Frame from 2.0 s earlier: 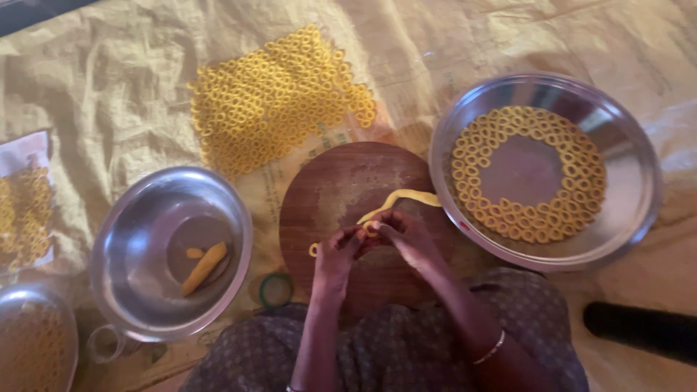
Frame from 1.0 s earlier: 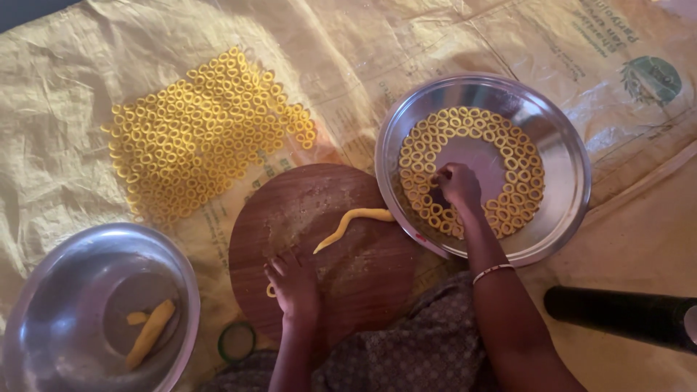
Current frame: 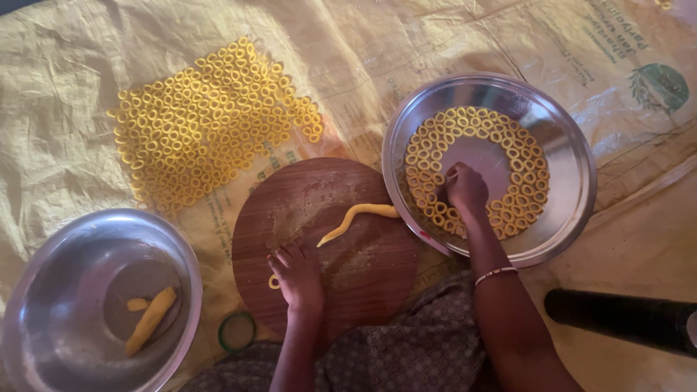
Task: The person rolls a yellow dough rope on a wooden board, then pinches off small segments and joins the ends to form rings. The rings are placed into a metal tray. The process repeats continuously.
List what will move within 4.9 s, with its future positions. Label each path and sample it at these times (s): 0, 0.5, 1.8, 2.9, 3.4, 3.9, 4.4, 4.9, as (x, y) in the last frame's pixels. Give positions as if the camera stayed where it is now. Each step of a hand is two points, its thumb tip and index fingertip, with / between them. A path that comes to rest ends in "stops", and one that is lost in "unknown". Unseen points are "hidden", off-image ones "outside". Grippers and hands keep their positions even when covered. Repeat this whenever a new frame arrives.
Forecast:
small yellow dough ring: (274, 282) (274, 282) (271, 267) (332, 223) (411, 170) (450, 181) stops
left hand: (305, 262)/(292, 239) (307, 264)/(295, 239) (273, 259)/(269, 252) (322, 229)/(321, 217) (331, 258)/(321, 240) (306, 262)/(293, 248) (308, 268)/(296, 251) (304, 264)/(292, 247)
right hand: (451, 177)/(450, 173) (461, 169)/(458, 163) (330, 247)/(324, 236) (346, 223)/(338, 221) (418, 171)/(417, 169) (451, 180)/(452, 178) (454, 180)/(454, 177) (458, 173)/(454, 169)

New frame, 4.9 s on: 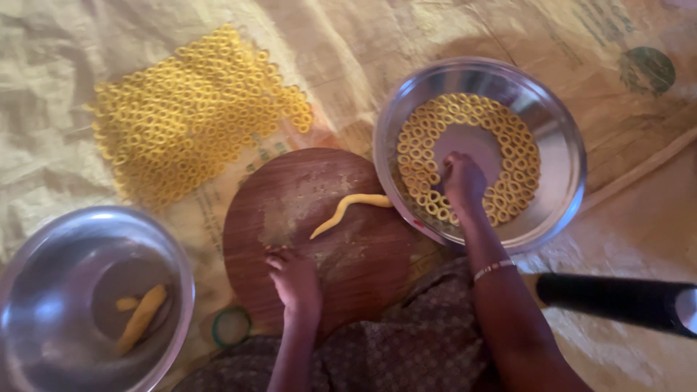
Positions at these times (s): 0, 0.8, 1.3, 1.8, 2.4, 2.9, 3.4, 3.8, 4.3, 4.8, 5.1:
yellow dough rope: (346, 201) (332, 205) (305, 232) (314, 223) (311, 236) (300, 212) (314, 226) (312, 227) (311, 225) (313, 226) (311, 216)
left hand: (291, 263)/(277, 246) (305, 234)/(301, 229) (267, 268)/(267, 257) (252, 286)/(227, 262) (261, 297)/(229, 264) (256, 281)/(232, 259) (258, 287)/(231, 259) (254, 277)/(229, 256) (251, 282)/(227, 259) stops
right hand: (446, 167)/(441, 163) (363, 208)/(354, 193) (344, 229)/(329, 214) (276, 272)/(262, 240) (280, 288)/(266, 256) (251, 258)/(240, 228) (269, 282)/(259, 252) (269, 284)/(260, 253) (265, 274)/(258, 243) (270, 277)/(263, 248) (261, 260)/(257, 228)

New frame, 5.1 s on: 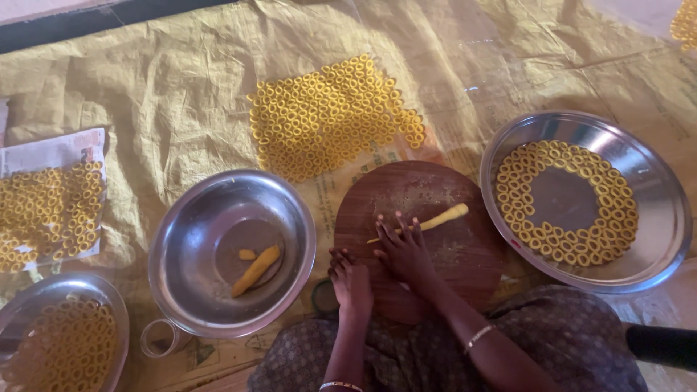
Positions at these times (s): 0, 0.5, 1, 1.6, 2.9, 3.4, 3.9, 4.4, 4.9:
left hand: (358, 278)/(341, 249) (360, 281)/(341, 249) (367, 289)/(342, 249) stops
right hand: (377, 254)/(379, 224) (382, 253)/(383, 225) (389, 251)/(388, 224) (399, 262)/(394, 239) (409, 252)/(407, 224) (399, 249)/(400, 220) (408, 241)/(403, 213) (394, 256)/(391, 228) (398, 258)/(395, 229)

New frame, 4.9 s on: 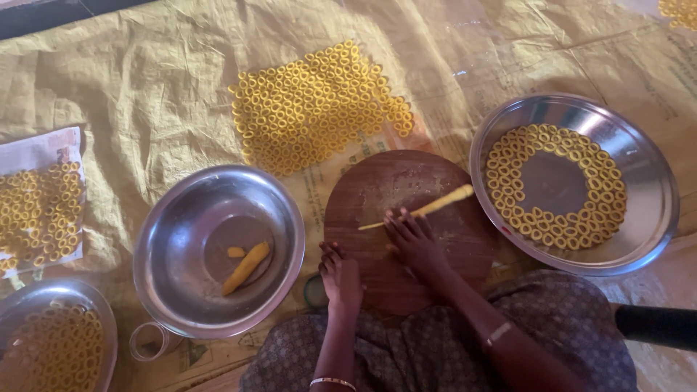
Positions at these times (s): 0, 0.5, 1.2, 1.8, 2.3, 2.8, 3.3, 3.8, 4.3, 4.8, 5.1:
yellow dough rope: (419, 212) (424, 215) (433, 213) (432, 210) (430, 210) (437, 210) (447, 205) (446, 206) (447, 204) (439, 208) (442, 207)
small yellow dough ring: hidden hidden hidden hidden (385, 232) (385, 235) (388, 235) (378, 238) (368, 241) hidden hidden
left hand: (359, 285)/(332, 242) (360, 288)/(330, 242) (376, 229)/(374, 223) (374, 224)/(378, 232) (375, 227)/(376, 228) (380, 227)/(380, 228) (380, 232)/(381, 230) (376, 236)/(370, 218) (366, 240)/(363, 233) (386, 228)/(388, 228) (388, 228)/(389, 228)
right hand: (389, 248)/(385, 219) (392, 249)/(389, 222) (418, 241)/(411, 232) (393, 240)/(390, 235) (398, 236)/(395, 226) (395, 237)/(391, 227) (400, 235)/(393, 222) (392, 234)/(386, 226) (393, 237)/(390, 230) stops

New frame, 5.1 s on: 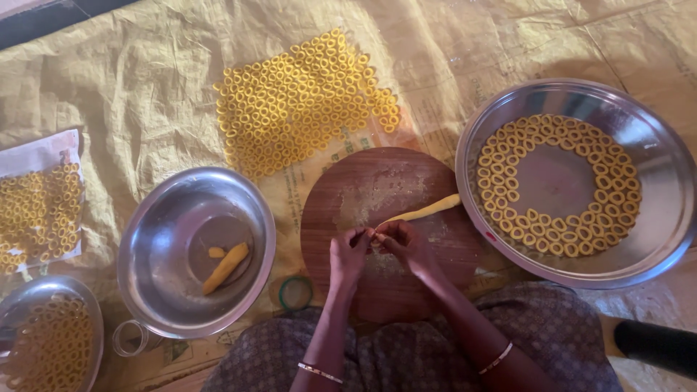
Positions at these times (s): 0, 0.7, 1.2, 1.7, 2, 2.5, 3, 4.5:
yellow dough rope: (419, 213) (416, 213) (438, 218) stops
small yellow dough ring: hidden (381, 238) (473, 194) (550, 213) (551, 212) (555, 211) (560, 211) (556, 216)
left hand: (371, 231)/(374, 230) (374, 237)/(376, 234) (391, 241)/(385, 218) (371, 258)/(363, 235) (376, 261)/(367, 234) (381, 265)/(368, 232) stops
right hand: (383, 238)/(381, 232) (386, 238)/(382, 234) (469, 193)/(467, 189) (554, 211)/(554, 208) (560, 212)/(555, 207) (566, 212)/(560, 205) (573, 209)/(568, 205) (562, 224)/(559, 215)

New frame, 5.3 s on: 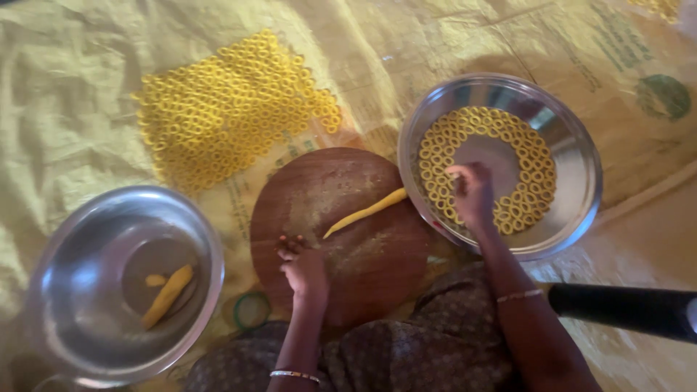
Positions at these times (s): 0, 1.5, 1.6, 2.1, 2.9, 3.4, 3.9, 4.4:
yellow dough rope: (365, 212) (323, 210) (331, 218) (327, 212) (336, 223) stops
left hand: (308, 256)/(296, 232) (289, 267)/(268, 248) (290, 263)/(268, 248) (284, 268)/(265, 249) stops
right hand: (461, 181)/(449, 170) (286, 255)/(277, 226) (299, 268)/(290, 238) (289, 252)/(282, 223) (306, 267)/(299, 238) (309, 271)/(303, 243) (308, 270)/(303, 240) (307, 265)/(301, 235)

